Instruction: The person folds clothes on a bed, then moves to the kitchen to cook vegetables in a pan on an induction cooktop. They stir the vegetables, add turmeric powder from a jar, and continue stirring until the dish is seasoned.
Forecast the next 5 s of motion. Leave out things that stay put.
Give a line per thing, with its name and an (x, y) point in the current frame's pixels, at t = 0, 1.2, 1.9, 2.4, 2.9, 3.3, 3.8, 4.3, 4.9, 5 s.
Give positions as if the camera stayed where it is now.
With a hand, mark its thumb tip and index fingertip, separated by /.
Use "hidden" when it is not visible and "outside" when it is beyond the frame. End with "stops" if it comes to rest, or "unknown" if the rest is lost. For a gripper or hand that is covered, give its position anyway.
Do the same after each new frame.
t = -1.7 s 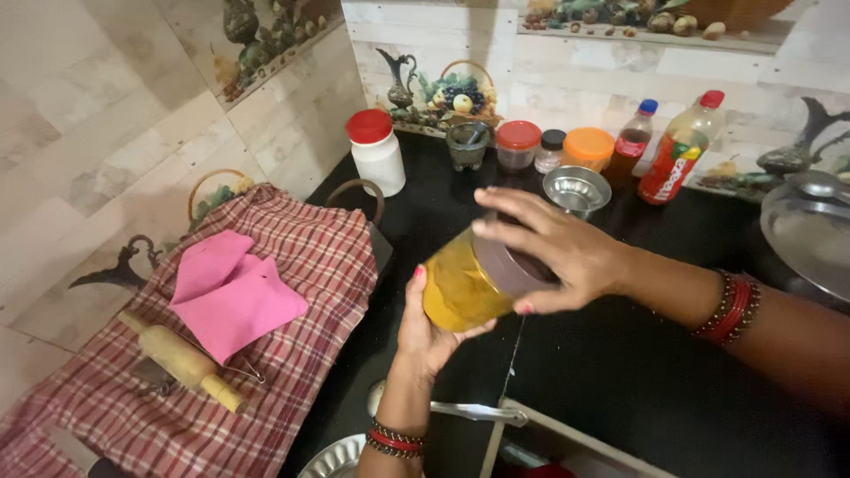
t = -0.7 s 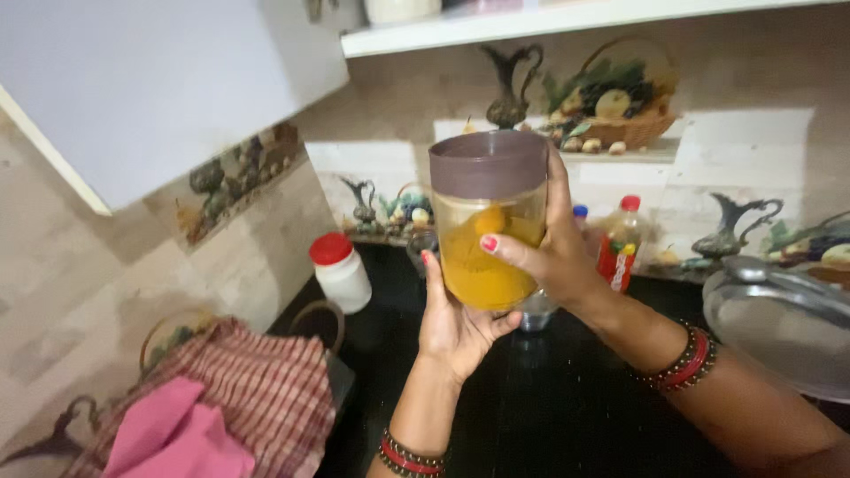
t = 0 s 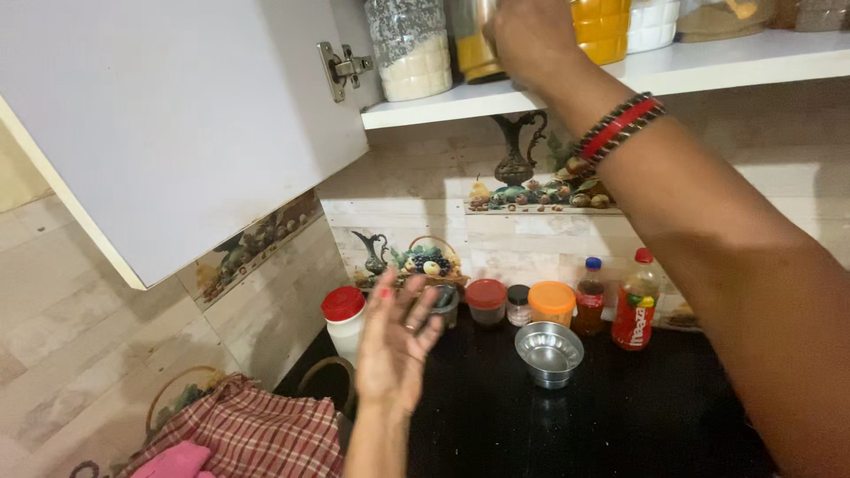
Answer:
turmeric jar with brown lid: (481, 33) (510, 18) hidden hidden hidden hidden hidden hidden hidden hidden
white cabinet door: (173, 113) (396, 66) (433, 58) (438, 88) hidden hidden hidden hidden hidden hidden
white cabinet door: hidden outside (824, 45) (751, 77) hidden hidden hidden hidden hidden hidden
left hand: (377, 290)/(391, 268) (427, 199)/(451, 192) (535, 128)/(541, 141) (527, 138)/(532, 156) (480, 474)/(485, 461) outside outside unknown
right hand: (495, 41)/(507, 32) outside (681, 126)/(676, 152) (663, 124)/(685, 142) (496, 350)/(493, 338) outside outside outside unknown

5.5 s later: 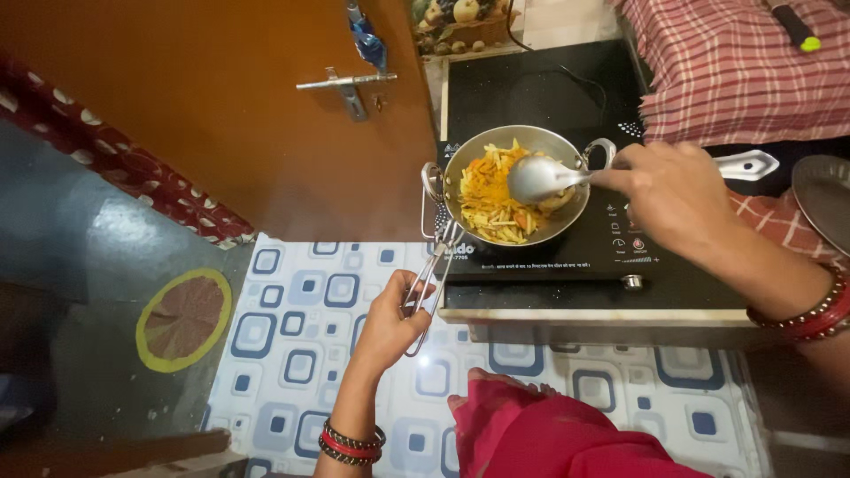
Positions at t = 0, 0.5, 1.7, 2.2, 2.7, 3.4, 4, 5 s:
steel pot tongs: (429, 285) (435, 287) (443, 275) (446, 274) stops
long steel serving spoon: (624, 174) (615, 180) (572, 160) (559, 126) (615, 165) (589, 187) (604, 209) (620, 199)
sliced yellow vegetables: (505, 195) (505, 195) (517, 196) (521, 203) (516, 201) (499, 196) (496, 195) (503, 191)
left hand: (422, 315)/(420, 291) (423, 317)/(423, 295) (445, 296)/(441, 256) stops
right hand: (631, 186)/(589, 175) (634, 198)/(590, 181) (569, 170)/(537, 182) (555, 143)/(530, 145) (620, 176)/(584, 163) (590, 191)/(565, 175) (582, 215)/(570, 206) (608, 204)/(601, 198)

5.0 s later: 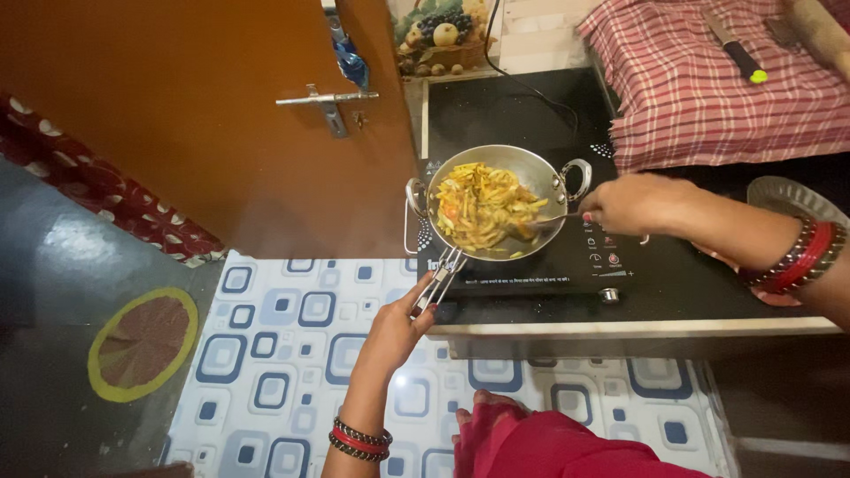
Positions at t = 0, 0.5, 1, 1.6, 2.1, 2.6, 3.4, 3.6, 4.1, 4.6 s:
long steel serving spoon: (598, 215) (591, 164) (524, 175) (526, 167) (593, 170) (567, 213) (574, 202) (558, 230) (568, 155) (562, 192)
sliced yellow vegetables: (485, 207) (486, 207) (492, 213) (501, 216) (498, 215) (485, 214) (485, 211) (483, 211) (491, 209) (495, 210)
right hand: (586, 220)/(579, 214) (594, 173)/(563, 163) (537, 189)/(496, 187) (525, 176)/(500, 184) (597, 177)/(561, 171) (561, 212)/(544, 207) (586, 219)/(543, 196) (575, 244)/(526, 222) (566, 171)/(535, 152) (559, 205)/(523, 209)

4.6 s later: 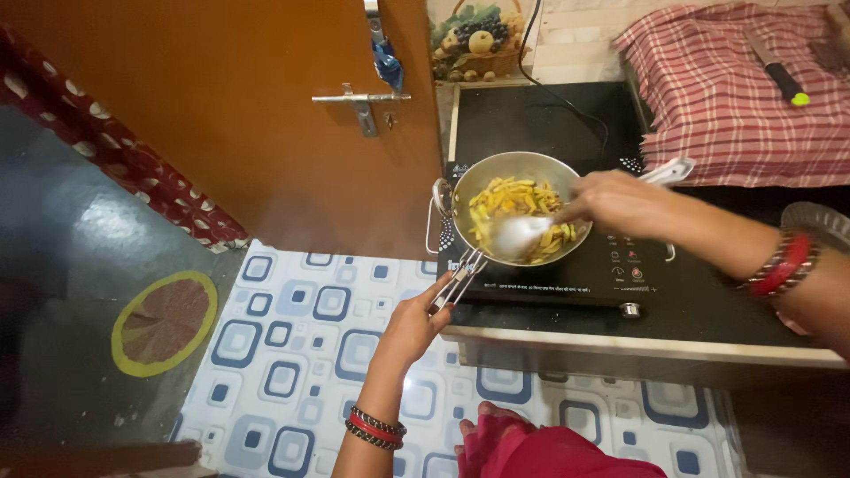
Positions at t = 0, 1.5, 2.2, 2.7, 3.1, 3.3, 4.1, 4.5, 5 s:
long steel serving spoon: (588, 203) (548, 185) (655, 176) (622, 184) (607, 201) (613, 212) (594, 217) (611, 193) (552, 187)
sliced yellow vegetables: (519, 216) (518, 226) (517, 226) (499, 213) (507, 214) (511, 214) (514, 216) (515, 217) (516, 226)
right hand: (584, 215)/(548, 217) (561, 193)/(528, 187) (659, 192)/(623, 201) (633, 191)/(586, 191) (615, 214)/(575, 211) (624, 223)/(588, 219) (608, 232)/(562, 219) (618, 210)/(576, 185) (566, 205)/(530, 201)

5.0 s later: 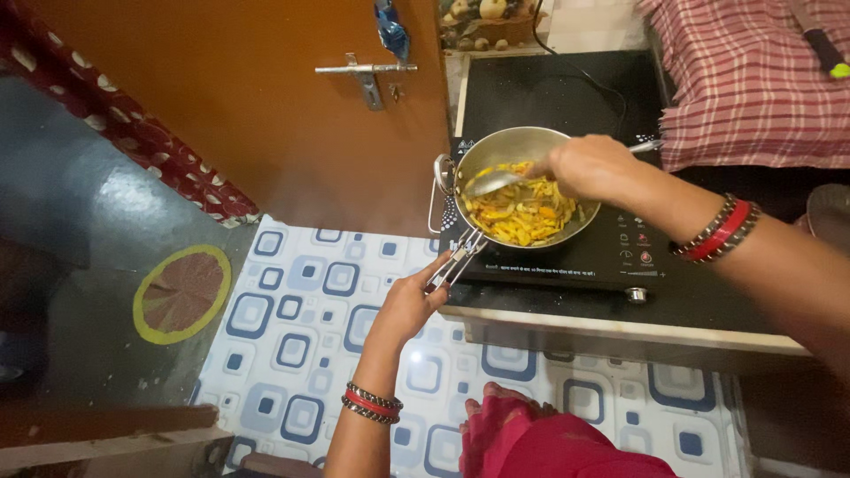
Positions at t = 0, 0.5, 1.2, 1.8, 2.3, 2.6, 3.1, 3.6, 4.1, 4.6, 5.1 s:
long steel serving spoon: (560, 165) (576, 160) (633, 175) (562, 159) (674, 130) (628, 178) (602, 165) (610, 133) (613, 164) (580, 130) (641, 165)
sliced yellow vegetables: (521, 206) (529, 201) (528, 201) (526, 209) (527, 208) (511, 195) (507, 192) (522, 194) (523, 198) (531, 204) (526, 205)
right hand: (574, 184)/(536, 179) (570, 175)/(540, 178) (632, 191)/(596, 170) (565, 171)/(527, 173) (660, 163)/(626, 165) (624, 194)/(594, 194) (596, 177)/(565, 174) (600, 152)/(567, 136) (618, 178)/(575, 182) (569, 152)/(550, 145) (648, 179)/(602, 172)

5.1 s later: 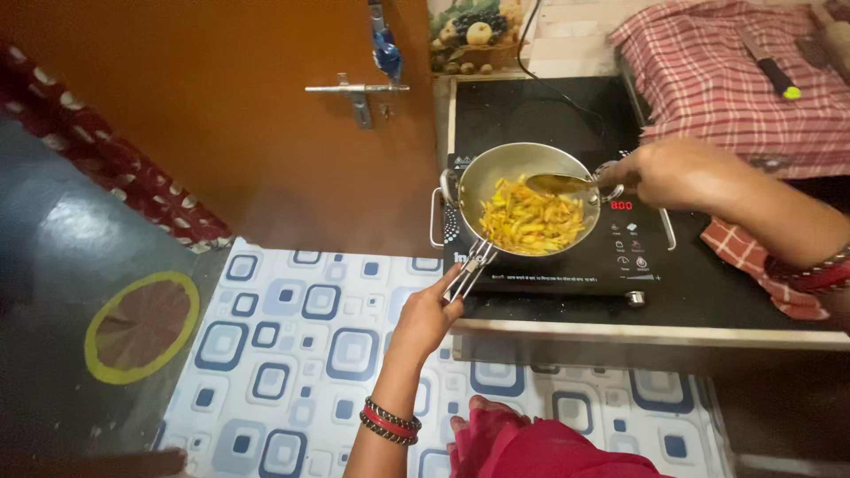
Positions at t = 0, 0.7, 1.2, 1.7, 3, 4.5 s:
steel pot tongs: (465, 279) (463, 279) (460, 276) (458, 276) (451, 271) (425, 257)
long steel serving spoon: (637, 177) (616, 206) (622, 205) (657, 199) (597, 224) (680, 181)
sliced yellow vegetables: (530, 216) (528, 204) (520, 205) stops
left hand: (460, 304)/(456, 264) (460, 304)/(456, 263) (451, 299)/(453, 260) (451, 300)/(454, 261) (444, 296)/(437, 281) (430, 267)/(419, 264)
right hand: (645, 189)/(600, 184) (619, 222)/(580, 216) (622, 217)/(582, 207) (626, 220)/(614, 214) (595, 232)/(586, 218) (687, 201)/(679, 172)

